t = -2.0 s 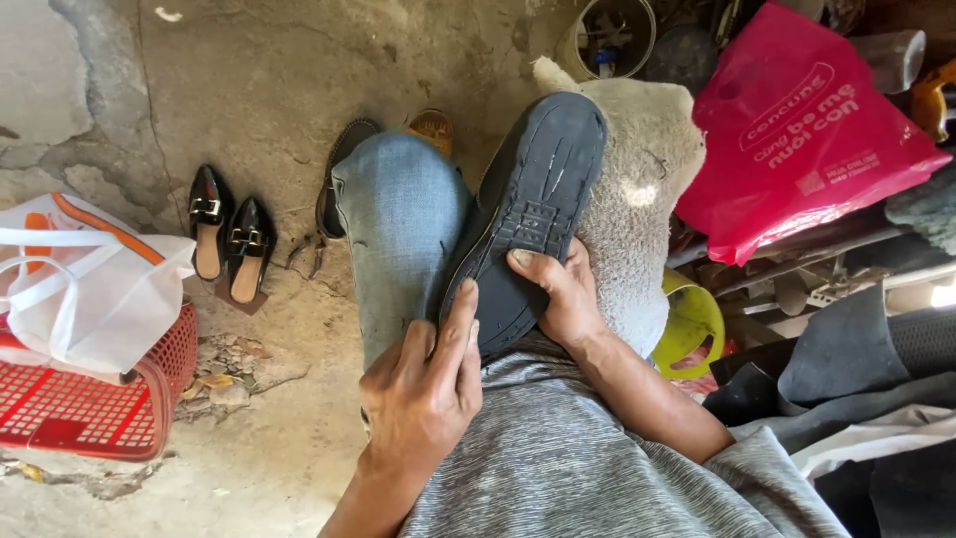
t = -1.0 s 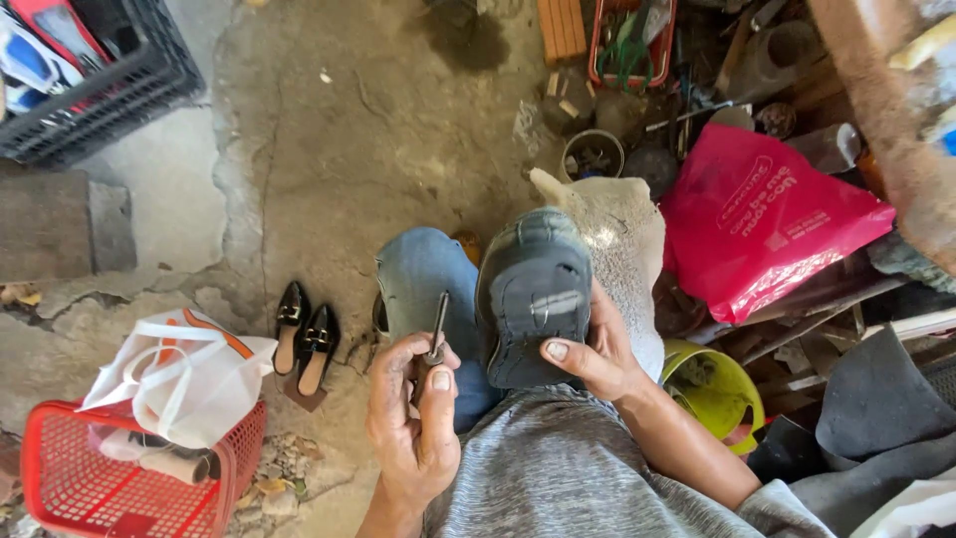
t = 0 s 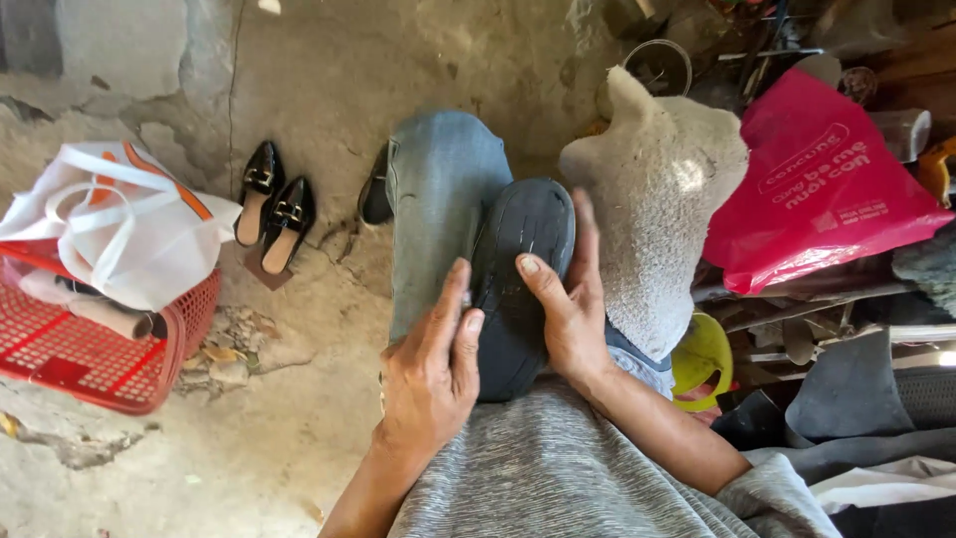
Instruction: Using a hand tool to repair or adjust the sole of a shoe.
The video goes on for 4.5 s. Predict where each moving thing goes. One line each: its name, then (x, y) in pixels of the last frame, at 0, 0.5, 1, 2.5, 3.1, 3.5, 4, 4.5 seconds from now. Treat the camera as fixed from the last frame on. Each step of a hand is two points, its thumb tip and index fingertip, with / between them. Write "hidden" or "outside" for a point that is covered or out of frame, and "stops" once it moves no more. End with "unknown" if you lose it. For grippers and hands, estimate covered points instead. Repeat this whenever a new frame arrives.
black leather shoe with stitched rubber sole: (520, 284) (520, 271) (516, 265) (491, 299) (514, 301) (509, 292) (522, 267) (535, 325)
awl with wooden handle: (466, 296) (482, 259) (477, 258) (416, 290) (420, 281) (418, 267) (409, 237) (438, 306)
left hand: (473, 321)/(462, 269) (489, 323)/(478, 275) (481, 320)/(472, 273) (418, 342)/(406, 308) (419, 322)/(410, 294) (409, 304)/(401, 275) (406, 269)/(400, 248) (422, 341)/(425, 317)
right hand: (528, 260)/(575, 194) (526, 252)/(573, 187) (517, 250)/(569, 183) (485, 303)/(484, 206) (488, 296)/(483, 265) (490, 285)/(483, 260) (494, 255)/(494, 245) (502, 324)/(501, 302)

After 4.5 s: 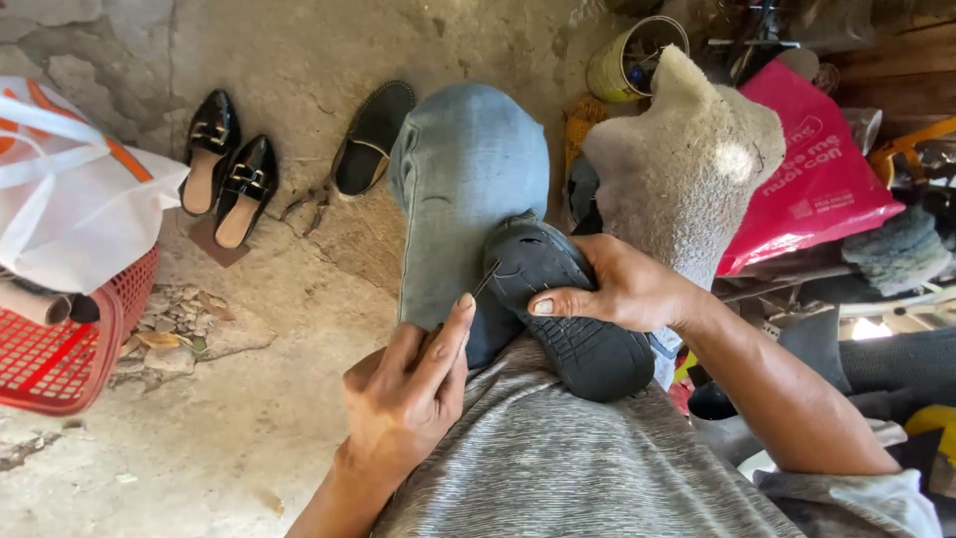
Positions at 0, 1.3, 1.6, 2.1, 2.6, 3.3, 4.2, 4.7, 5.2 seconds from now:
black leather shoe with stitched rubber sole: (566, 309) (558, 291) (572, 296) (578, 303) (647, 325) (862, 205) (689, 220) (625, 293) (649, 327)
awl with wooden handle: (476, 291) (446, 278) (417, 233) (491, 233) (489, 262) (541, 319) (516, 286) (521, 306) (576, 360)
left hand: (454, 329)/(467, 304) (463, 284)/(503, 255) (423, 249)/(421, 210) (526, 236)/(519, 221) (540, 256)/(553, 250) (578, 337)/(575, 301) (568, 287)/(534, 194) (574, 291)/(566, 242) (627, 337)/(619, 298)
right hand: (538, 310)/(524, 285) (537, 306)/(518, 282) (532, 298)/(527, 281) (539, 286)/(548, 248) (632, 318)/(610, 279) outside/(911, 143) (810, 251)/(668, 169) (669, 319)/(728, 278) (704, 287)/(724, 274)

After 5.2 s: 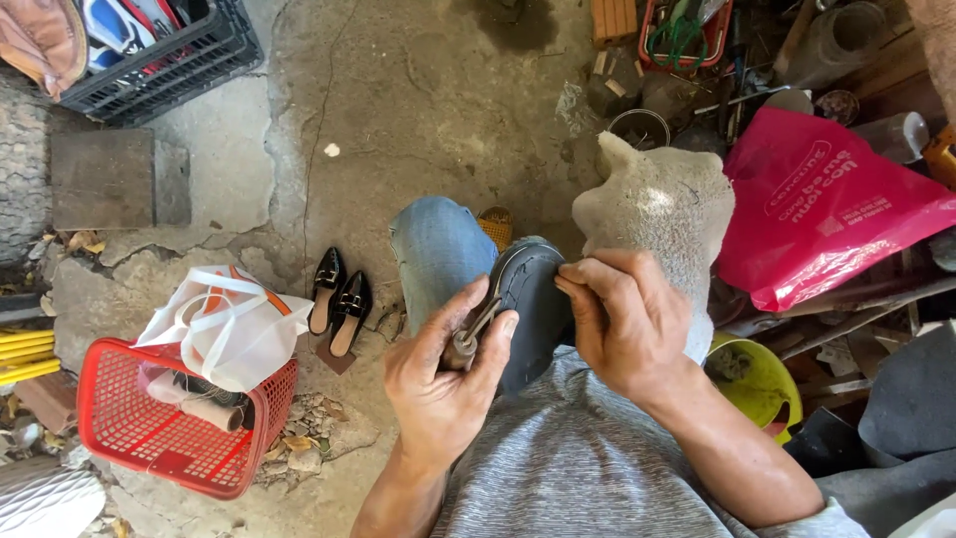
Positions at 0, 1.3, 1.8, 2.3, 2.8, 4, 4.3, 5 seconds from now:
black leather shoe with stitched rubber sole: (526, 311) (543, 325) (511, 336) (513, 340) (515, 338) (509, 317) (514, 319) (513, 300)
awl with wooden handle: (468, 338) (505, 332) (443, 331) (458, 341) (456, 342) (477, 310) (478, 315) (427, 304)
left hand: (513, 322)/(482, 288) (541, 332)/(523, 301) (485, 329)/(473, 302) (494, 346)/(478, 313) (495, 345)/(476, 312) (497, 327)/(482, 286) (501, 331)/(488, 290) (426, 319)/(423, 287)
right hand: (567, 277)/(578, 265) (565, 298)/(562, 295) (565, 291)/(566, 275) (553, 297)/(560, 290) (537, 289)/(534, 268) (512, 281)/(504, 283) (519, 303)/(528, 304) (500, 281)/(537, 223)

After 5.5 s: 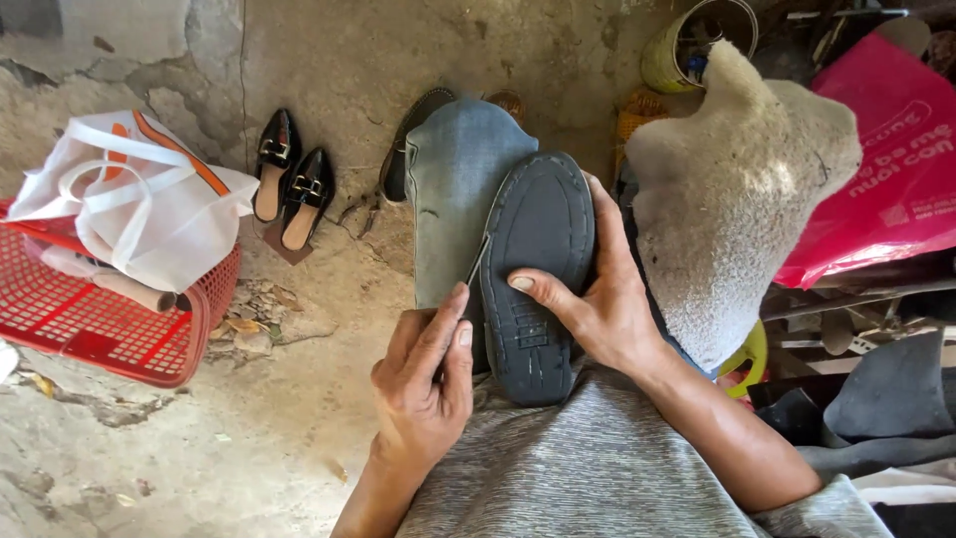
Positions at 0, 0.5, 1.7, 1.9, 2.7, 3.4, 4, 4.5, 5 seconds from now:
black leather shoe with stitched rubber sole: (535, 278) (532, 275) (529, 277) (528, 276) (532, 270) (551, 288) (555, 279) (562, 276) (547, 280)
awl with wooden handle: (468, 281) (471, 268) (468, 254) (467, 249) (466, 273) (465, 292) (478, 274) (489, 264) (483, 258)
left hand: (463, 332)/(457, 295) (474, 315)/(465, 281) (462, 304)/(460, 268) (463, 301)/(459, 263) (397, 295)/(384, 255) (461, 341)/(454, 307) (482, 324)/(470, 289) (491, 312)/(480, 279) (459, 291)/(461, 268)
right hand: (521, 277)/(580, 175) (505, 292)/(589, 177) (501, 297)/(575, 182) (496, 299)/(576, 178) (533, 247)/(554, 164) (523, 284)/(557, 242) (526, 279)/(579, 249) (530, 274)/(584, 247) (519, 289)/(566, 252)

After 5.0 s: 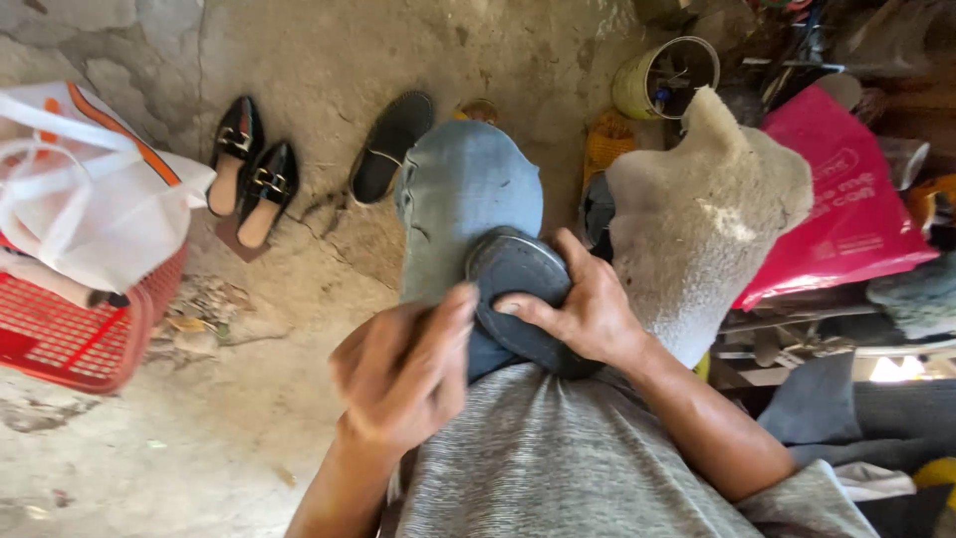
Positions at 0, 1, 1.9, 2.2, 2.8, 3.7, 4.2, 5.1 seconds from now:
black leather shoe with stitched rubber sole: (530, 299) (548, 286) (530, 285) (571, 281) (606, 234) (611, 215) (609, 214) (622, 213)
awl with wooden handle: (477, 280) (467, 269) (428, 279) (432, 286) (459, 318) (551, 268) (562, 258) (586, 255)
left hand: (461, 318)/(469, 297) (448, 317)/(458, 285) (470, 280)/(445, 255) (470, 289)/(444, 281) (475, 329)/(461, 295) (534, 305)/(549, 278) (545, 299)/(564, 271) (568, 301)/(592, 265)
right hand: (505, 308)/(549, 271) (515, 299)/(555, 249) (539, 332)/(574, 278) (603, 301)/(553, 312) (579, 274)/(566, 246) (590, 257)/(583, 241) (587, 257)/(574, 242) (592, 240)/(586, 245)

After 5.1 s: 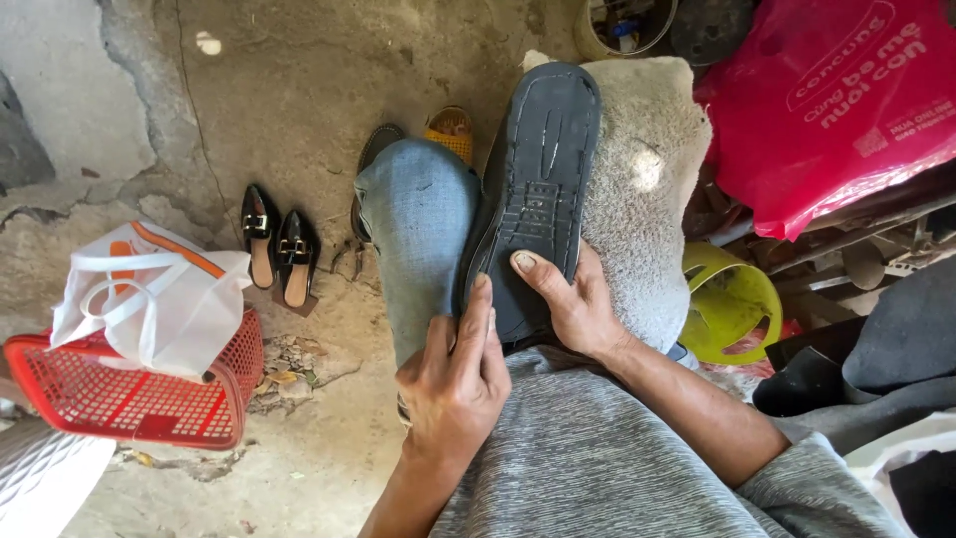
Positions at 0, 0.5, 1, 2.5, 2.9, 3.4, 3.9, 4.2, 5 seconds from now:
black leather shoe with stitched rubber sole: (535, 203) (542, 195) (546, 189) (548, 182) (504, 219) (425, 243) (473, 380) (441, 337) (426, 347)
awl with wooden handle: (485, 266) (498, 232) (504, 212) hidden (355, 346) (324, 412) (339, 471) (253, 470) (219, 444)
left hand: (484, 316)/(490, 276) (500, 282)/(502, 244) (505, 267)/(508, 229) (495, 181)/(502, 122) (405, 342)/(379, 326) (387, 398)/(351, 364) (406, 456)/(392, 417) (317, 462)/(319, 418) (290, 448)/(184, 338)
right hand: (507, 242)/(511, 246) (510, 247)/(512, 245) (519, 242)/(512, 243) (512, 242)/(504, 245) (509, 303)/(485, 261) (539, 396)/(606, 308) (591, 418)/(554, 384) (672, 410)/(728, 329) (581, 378)/(662, 229)

